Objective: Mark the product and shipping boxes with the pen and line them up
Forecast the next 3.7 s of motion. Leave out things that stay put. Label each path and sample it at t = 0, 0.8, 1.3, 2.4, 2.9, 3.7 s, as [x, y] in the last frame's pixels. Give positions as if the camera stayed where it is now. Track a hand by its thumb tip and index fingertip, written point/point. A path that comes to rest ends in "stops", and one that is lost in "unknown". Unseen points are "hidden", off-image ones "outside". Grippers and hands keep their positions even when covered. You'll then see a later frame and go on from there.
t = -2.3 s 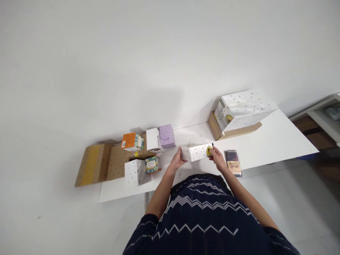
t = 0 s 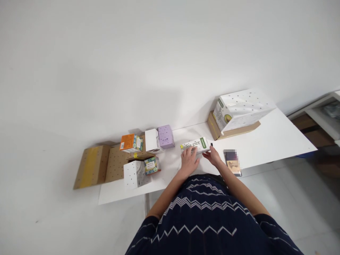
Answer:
black pen: [211, 145] [211, 145] [212, 149] [208, 149] [206, 148] [221, 147]
left hand: [199, 159]/[198, 148] [187, 148]/[181, 141] unknown
right hand: [210, 145]/[206, 147] [212, 148]/[207, 151] [212, 157]/[214, 157] [201, 147]/[200, 147] [199, 147]/[199, 148] [212, 146]/[210, 149]

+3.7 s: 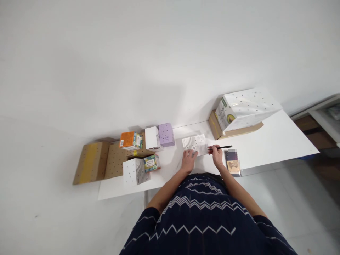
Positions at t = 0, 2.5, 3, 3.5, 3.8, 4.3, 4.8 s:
black pen: [222, 147] [212, 157] stops
smartphone with picture case: [233, 163] [199, 161] [199, 160] [205, 158] [225, 151] [229, 158] [229, 161]
right hand: [212, 146]/[210, 149] [203, 153]/[191, 156] [203, 153]/[192, 155] [210, 151]/[198, 152] [223, 153]/[226, 149] [220, 156]/[224, 152] [207, 145]/[206, 147]

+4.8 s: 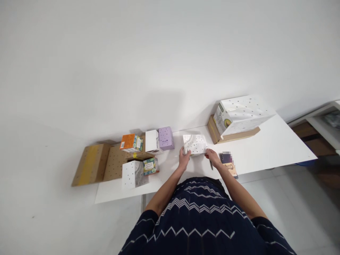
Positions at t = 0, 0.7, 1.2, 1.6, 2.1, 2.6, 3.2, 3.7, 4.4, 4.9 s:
small white dotted avocado-print box: [194, 145] [209, 127] stops
purple dotted box: [166, 138] [166, 138] [166, 136] [180, 142] [195, 157] [193, 148] [192, 148] [192, 150] [193, 152] [194, 146]
left hand: [190, 150]/[184, 146] [211, 139]/[209, 129] [175, 143]/[165, 138] [181, 147]/[176, 142] [191, 160]/[188, 155] [186, 155]/[185, 150] [184, 148]/[185, 147] [184, 155]/[184, 150] [183, 147]/[189, 150] [183, 150]/[186, 148]
right hand: [206, 149]/[206, 151] [212, 157]/[211, 157] [205, 160]/[205, 159] [204, 160]/[203, 161] [205, 156]/[202, 159] [204, 151]/[200, 149] [199, 152]/[198, 149] [201, 157]/[199, 150] [201, 149]/[198, 148] [204, 149]/[202, 148]

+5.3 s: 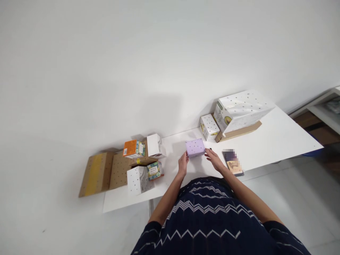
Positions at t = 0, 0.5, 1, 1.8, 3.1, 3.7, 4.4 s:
purple dotted box: [195, 148] [195, 150] [197, 157] [195, 152] stops
black pen: [211, 149] [211, 149] [211, 149] [215, 149] [207, 148] [219, 148] [209, 157]
left hand: [185, 152]/[188, 151] [188, 156]/[187, 151] [192, 162]/[190, 161] [206, 167]/[205, 156] [202, 163]/[204, 155] stops
right hand: [206, 150]/[203, 149] [207, 151]/[204, 153] [208, 155]/[204, 158] [212, 158]/[213, 158] [201, 145]/[201, 145] [213, 149]/[211, 152] [225, 159]/[235, 155]

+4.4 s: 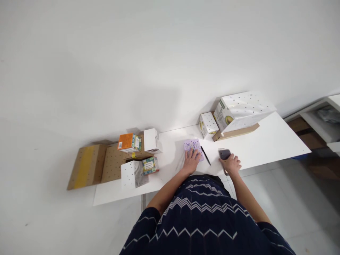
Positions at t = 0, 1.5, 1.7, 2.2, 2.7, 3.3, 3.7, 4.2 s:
purple dotted box: [193, 148] hidden hidden [187, 147] [187, 147] [193, 141] [187, 131] hidden
smartphone with picture case: [226, 158] [197, 155] [197, 155] [197, 155] [201, 154] [222, 156] stops
right hand: [220, 157]/[230, 155] [200, 147]/[189, 151] [200, 148]/[191, 149] [200, 148]/[189, 149] [205, 148]/[193, 150] [219, 159]/[224, 152] stops

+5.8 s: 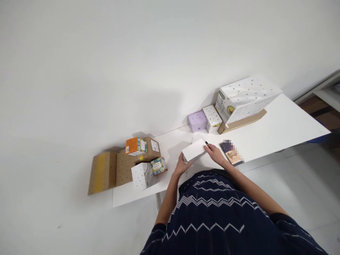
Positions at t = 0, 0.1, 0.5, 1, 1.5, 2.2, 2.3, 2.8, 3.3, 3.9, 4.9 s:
plain white box: [194, 151] [194, 151] [194, 151] [195, 151] [195, 150] [193, 143] [193, 143] [194, 143] [193, 143] [197, 141] [193, 143]
black pen: [207, 144] [207, 144] [207, 144] [207, 144] hidden hidden hidden [208, 148] [210, 148] [223, 139] [201, 140]
right hand: [205, 146]/[204, 147] [205, 146]/[204, 148] [206, 145]/[203, 149] [204, 156]/[202, 148] [205, 145]/[203, 141] [203, 138]/[203, 135] [203, 138]/[203, 135] [211, 144]/[209, 145] [213, 153]/[213, 153] [215, 136]/[213, 135] [199, 139]/[199, 140]

